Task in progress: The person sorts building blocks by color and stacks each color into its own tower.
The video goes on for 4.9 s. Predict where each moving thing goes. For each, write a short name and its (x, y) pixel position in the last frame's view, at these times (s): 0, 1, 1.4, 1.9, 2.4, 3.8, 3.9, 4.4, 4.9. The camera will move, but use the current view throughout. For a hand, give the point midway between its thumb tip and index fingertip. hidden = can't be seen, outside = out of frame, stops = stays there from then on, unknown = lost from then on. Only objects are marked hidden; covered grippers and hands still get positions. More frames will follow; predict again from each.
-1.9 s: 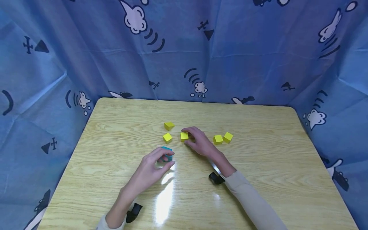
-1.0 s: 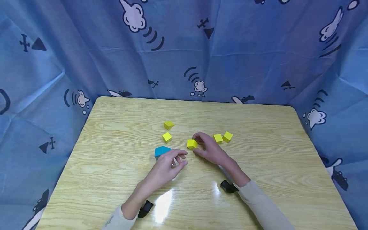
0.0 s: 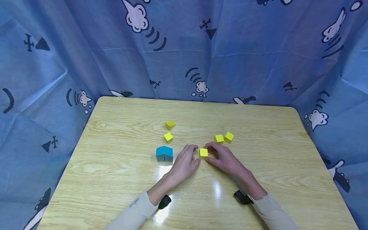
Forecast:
yellow cube: (168, 137) (168, 137) (168, 137) (168, 137) (168, 137) (170, 137) (172, 136) (180, 134) (188, 134)
right hand: (211, 154) (215, 150) (211, 140) (201, 135) (192, 134) (176, 137) (178, 137) (187, 136) (194, 135)

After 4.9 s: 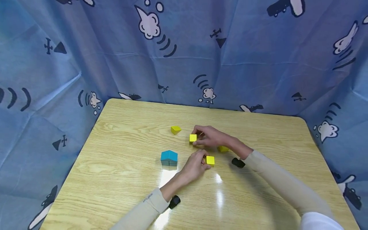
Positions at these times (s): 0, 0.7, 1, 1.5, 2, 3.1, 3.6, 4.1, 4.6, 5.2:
yellow cube: (193, 139) (206, 137) (212, 139) (217, 148) (221, 156) (218, 161) stops
right hand: (199, 140) (212, 139) (217, 140) (222, 147) (225, 157) (222, 162) (222, 162) (230, 148) (228, 147) (227, 150)

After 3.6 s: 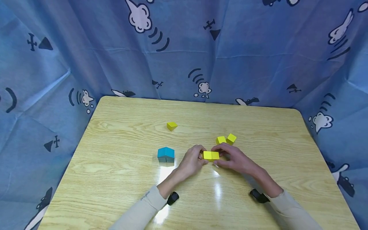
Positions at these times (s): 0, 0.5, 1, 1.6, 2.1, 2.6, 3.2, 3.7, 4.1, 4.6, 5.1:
yellow cube: (221, 141) (221, 141) (220, 141) (220, 145) (216, 149) (210, 153) stops
right hand: (219, 157) (227, 143) (225, 142) (224, 145) (218, 150) (213, 154) (212, 154) (221, 145) (231, 138) (236, 137) (235, 140)

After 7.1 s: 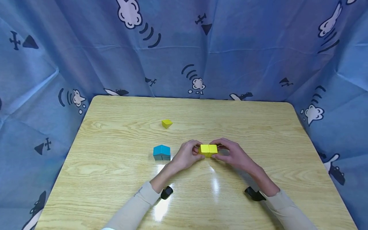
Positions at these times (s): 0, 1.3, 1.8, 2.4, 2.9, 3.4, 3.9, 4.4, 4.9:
yellow triangular block: (167, 123) (167, 123) (167, 123) (167, 123) (167, 123) (166, 124) (169, 125) (175, 123) (184, 121)
right hand: (217, 151) (212, 130) (205, 124) (189, 121) (178, 120) (172, 124) (173, 124) (181, 123) (188, 121)

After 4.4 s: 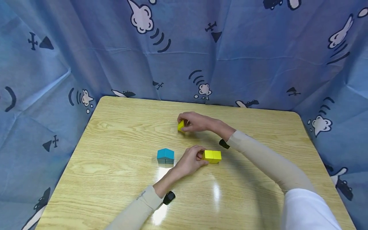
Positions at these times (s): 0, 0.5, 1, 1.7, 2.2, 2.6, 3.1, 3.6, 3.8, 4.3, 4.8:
yellow triangular block: (181, 127) (189, 125) (199, 129) (211, 136) (215, 144) (214, 151) stops
right hand: (186, 127) (193, 125) (202, 129) (216, 136) (220, 145) (220, 151) stops

